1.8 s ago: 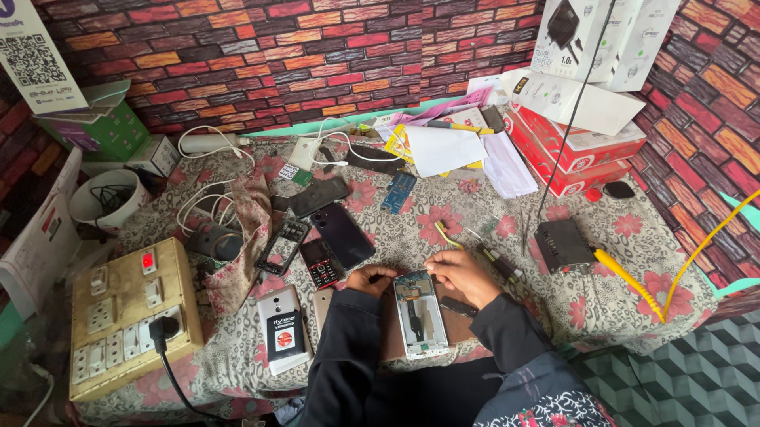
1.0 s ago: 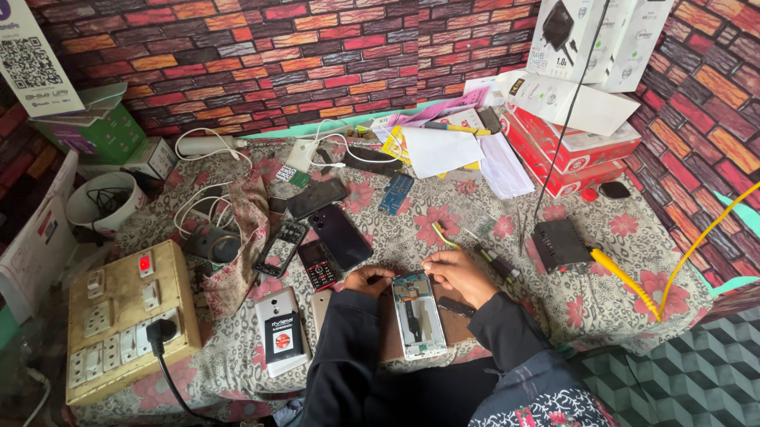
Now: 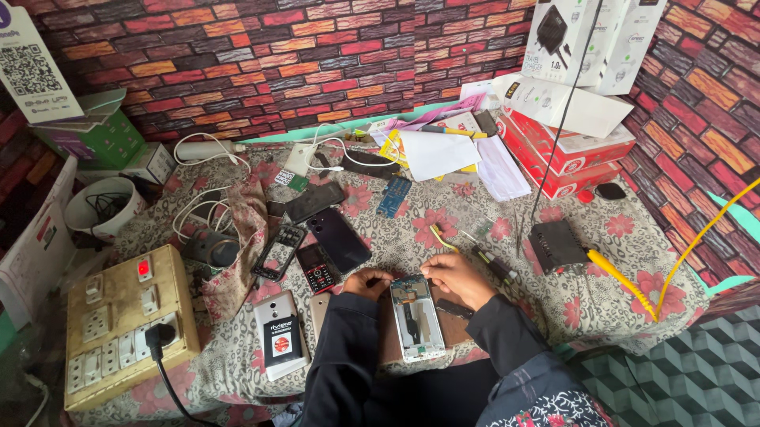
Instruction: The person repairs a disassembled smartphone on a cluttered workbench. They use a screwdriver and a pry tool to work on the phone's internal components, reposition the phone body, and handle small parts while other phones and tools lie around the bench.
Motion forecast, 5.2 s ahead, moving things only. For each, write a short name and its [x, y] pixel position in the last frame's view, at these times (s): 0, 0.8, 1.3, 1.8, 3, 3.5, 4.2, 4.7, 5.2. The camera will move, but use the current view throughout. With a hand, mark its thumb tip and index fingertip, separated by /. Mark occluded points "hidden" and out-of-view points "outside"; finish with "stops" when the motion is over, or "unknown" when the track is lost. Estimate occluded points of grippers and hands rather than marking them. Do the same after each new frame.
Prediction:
right hand: [419, 268]/[416, 269] [417, 268]/[416, 270] [418, 272]/[416, 272] [419, 275]/[418, 273] [415, 277]/[411, 274] [416, 276]/[412, 275] [406, 280]/[405, 277] [415, 273]/[407, 275] [419, 270]/[408, 273]

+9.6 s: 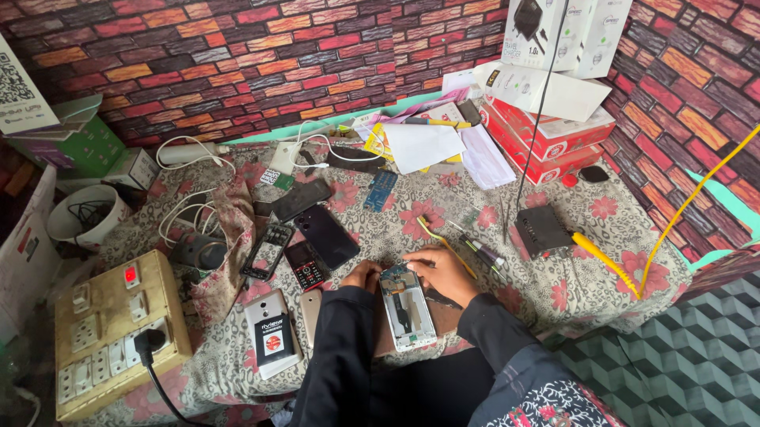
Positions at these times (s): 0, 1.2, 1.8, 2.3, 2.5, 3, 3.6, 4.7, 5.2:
left hand: [382, 268]/[382, 262] [391, 272]/[389, 251] [394, 271]/[391, 244] stops
right hand: [405, 265]/[399, 256] [391, 274]/[391, 272] stops

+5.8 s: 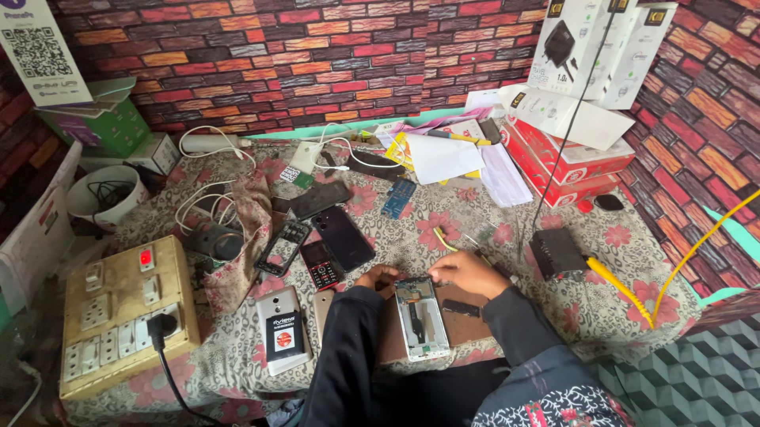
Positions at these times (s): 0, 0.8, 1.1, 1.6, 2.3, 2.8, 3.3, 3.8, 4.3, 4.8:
right hand: [427, 271]/[423, 270] [417, 274]/[419, 277] [408, 276]/[415, 277] [405, 278]/[413, 278] [420, 281]/[412, 273] [418, 279]/[413, 274] [406, 279]/[407, 277] [404, 278]/[404, 277] [414, 268]/[407, 268] [413, 268]/[406, 268]

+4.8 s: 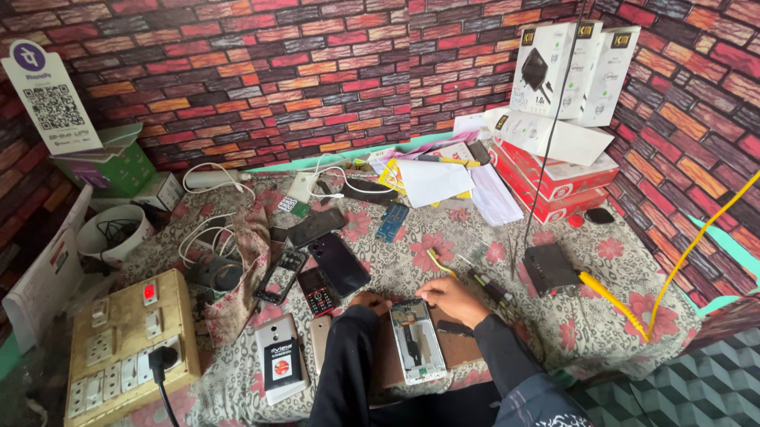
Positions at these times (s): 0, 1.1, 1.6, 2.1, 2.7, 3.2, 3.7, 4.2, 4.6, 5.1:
small green and black screwdriver: [484, 286] [484, 286] [484, 286] [484, 286] [487, 280] [488, 277] [443, 275] [435, 272] stops
left hand: [404, 296]/[397, 296] [385, 291]/[387, 291] [405, 319]/[390, 295] [433, 364]/[409, 329] [443, 376]/[406, 334] stops

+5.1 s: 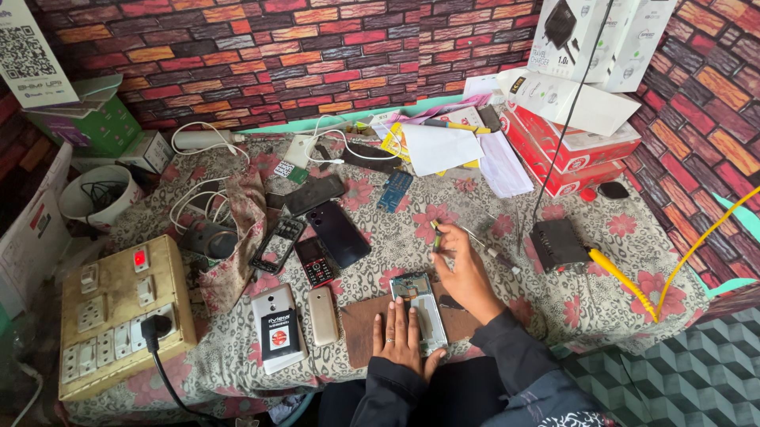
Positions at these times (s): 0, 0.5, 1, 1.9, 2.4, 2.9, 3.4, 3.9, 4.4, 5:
small green and black screwdriver: [437, 240] [415, 256] [417, 264] [415, 259] [441, 233] [436, 243] [434, 244] [441, 238] [441, 254] [430, 262]
left hand: [445, 348]/[408, 308] [445, 348]/[408, 307] [446, 348]/[409, 306] [437, 351]/[411, 286] [436, 351]/[412, 289] [435, 352]/[411, 294] stops
right hand: [431, 255]/[440, 225] [431, 270]/[414, 249] [423, 276]/[416, 257] [416, 271]/[413, 253] [435, 242]/[435, 228] [433, 252]/[441, 229] [430, 256]/[435, 234] [437, 249]/[442, 226] [437, 267]/[434, 255] [437, 280]/[428, 258]

